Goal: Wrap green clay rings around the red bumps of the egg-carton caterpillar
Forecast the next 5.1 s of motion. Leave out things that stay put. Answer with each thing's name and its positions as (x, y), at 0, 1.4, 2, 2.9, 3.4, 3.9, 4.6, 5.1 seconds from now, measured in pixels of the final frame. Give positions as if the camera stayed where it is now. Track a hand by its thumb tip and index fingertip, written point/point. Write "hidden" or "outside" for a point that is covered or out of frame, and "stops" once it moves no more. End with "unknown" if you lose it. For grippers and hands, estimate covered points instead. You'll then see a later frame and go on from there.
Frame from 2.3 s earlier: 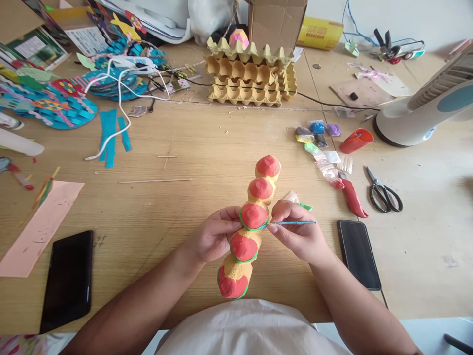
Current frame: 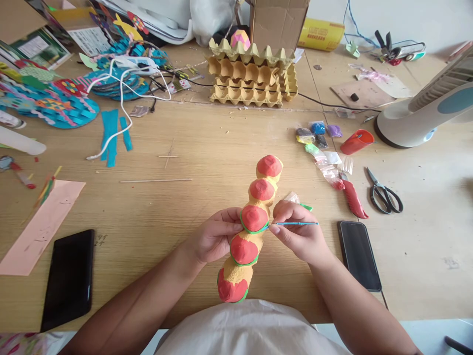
red and yellow egg-carton caterpillar: (254, 220) (255, 222) (255, 224) (253, 206) (252, 206) (252, 210) (255, 211) (255, 219)
left hand: (245, 225)/(251, 220) (245, 227)/(250, 227) (245, 229)/(250, 228) (248, 215)/(251, 209) (249, 216)/(251, 210) (247, 211)/(248, 213) (243, 211)/(251, 212) (241, 212)/(244, 225)
right hand: (271, 225)/(280, 231) (274, 230)/(283, 233) (272, 230)/(280, 232) (268, 216)/(276, 222) (269, 219)/(273, 221) unknown

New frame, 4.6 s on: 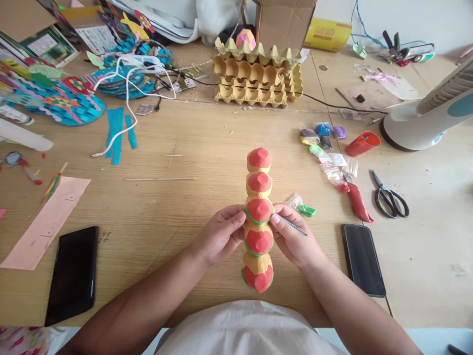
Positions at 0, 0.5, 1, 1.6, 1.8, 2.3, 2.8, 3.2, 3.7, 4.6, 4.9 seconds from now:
red and yellow egg-carton caterpillar: (259, 212) (259, 220) (261, 217) (259, 216) (259, 216) (258, 220) (260, 224) (260, 224) (259, 218) (254, 211) (255, 212)
left hand: (247, 212)/(255, 213) (245, 213)/(247, 226) (246, 211)/(249, 223) (254, 226)/(255, 220) (254, 225)/(254, 222) (251, 227)/(255, 224) (248, 225)/(256, 226) (246, 222)/(253, 224) (250, 227)/(254, 218) (246, 217)/(252, 211) (248, 220)/(254, 212)
right hand: (272, 216)/(269, 215) (277, 216)/(273, 226) (278, 214)/(273, 223) (266, 229)/(265, 220) (264, 230)/(263, 223) (271, 228)/(267, 223) (276, 226)/(270, 226) (278, 222)/(271, 226) (272, 226)/(267, 219) (271, 220)/(277, 223) (267, 226)/(274, 231)

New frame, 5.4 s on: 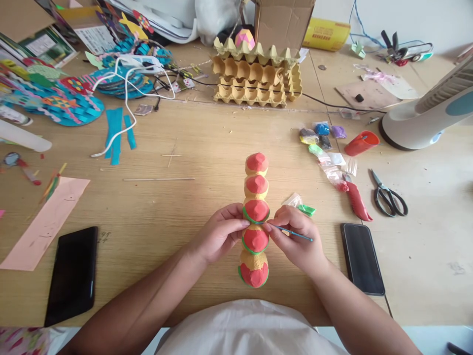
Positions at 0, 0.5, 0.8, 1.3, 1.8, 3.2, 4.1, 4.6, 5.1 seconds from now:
right hand: (265, 224)/(270, 232) (266, 225)/(275, 232) (267, 225)/(275, 232) (268, 224)/(277, 232) (269, 225)/(278, 233) (270, 229)/(279, 236) (267, 231)/(275, 238) (266, 230)/(272, 238) (265, 230)/(271, 238)

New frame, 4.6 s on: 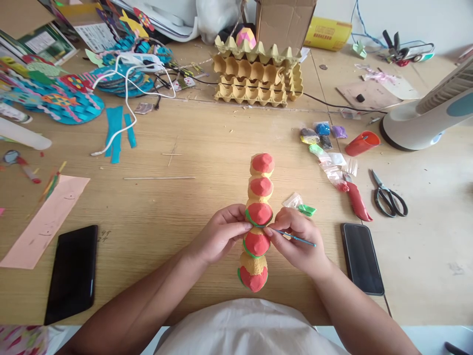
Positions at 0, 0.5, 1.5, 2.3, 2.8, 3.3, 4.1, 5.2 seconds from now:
thin blue sculpting tool: (290, 236) (289, 235) (287, 223) (288, 225) (288, 227) (289, 226) (290, 227) (292, 222)
left hand: (252, 224)/(254, 221) (254, 225)/(254, 221) (249, 219)/(253, 213) (253, 220)/(254, 221) (248, 217)/(254, 221) (251, 221)/(256, 220) (242, 211)/(252, 223) (252, 221)/(257, 215)
right hand: (266, 230)/(273, 237) (266, 230)/(272, 237) (267, 222)/(263, 217) (267, 222)/(264, 218) (267, 223)/(263, 220) (268, 222)/(265, 218) (269, 224)/(265, 219) (270, 218)/(268, 219)

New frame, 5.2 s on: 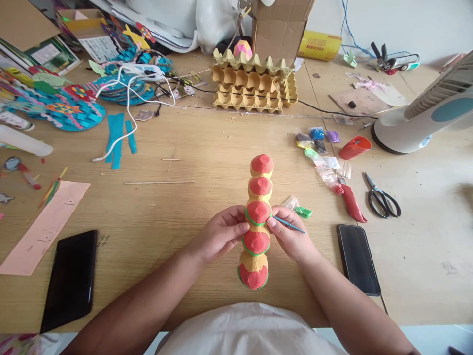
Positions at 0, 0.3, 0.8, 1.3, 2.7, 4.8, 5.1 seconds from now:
thin blue sculpting tool: (288, 224) (299, 218) (291, 235) (287, 222) (282, 215) hidden hidden
right hand: (267, 220)/(265, 222) (288, 206)/(277, 209) (271, 228)/(272, 228) (268, 225)/(273, 227) (270, 205)/(261, 196) unknown

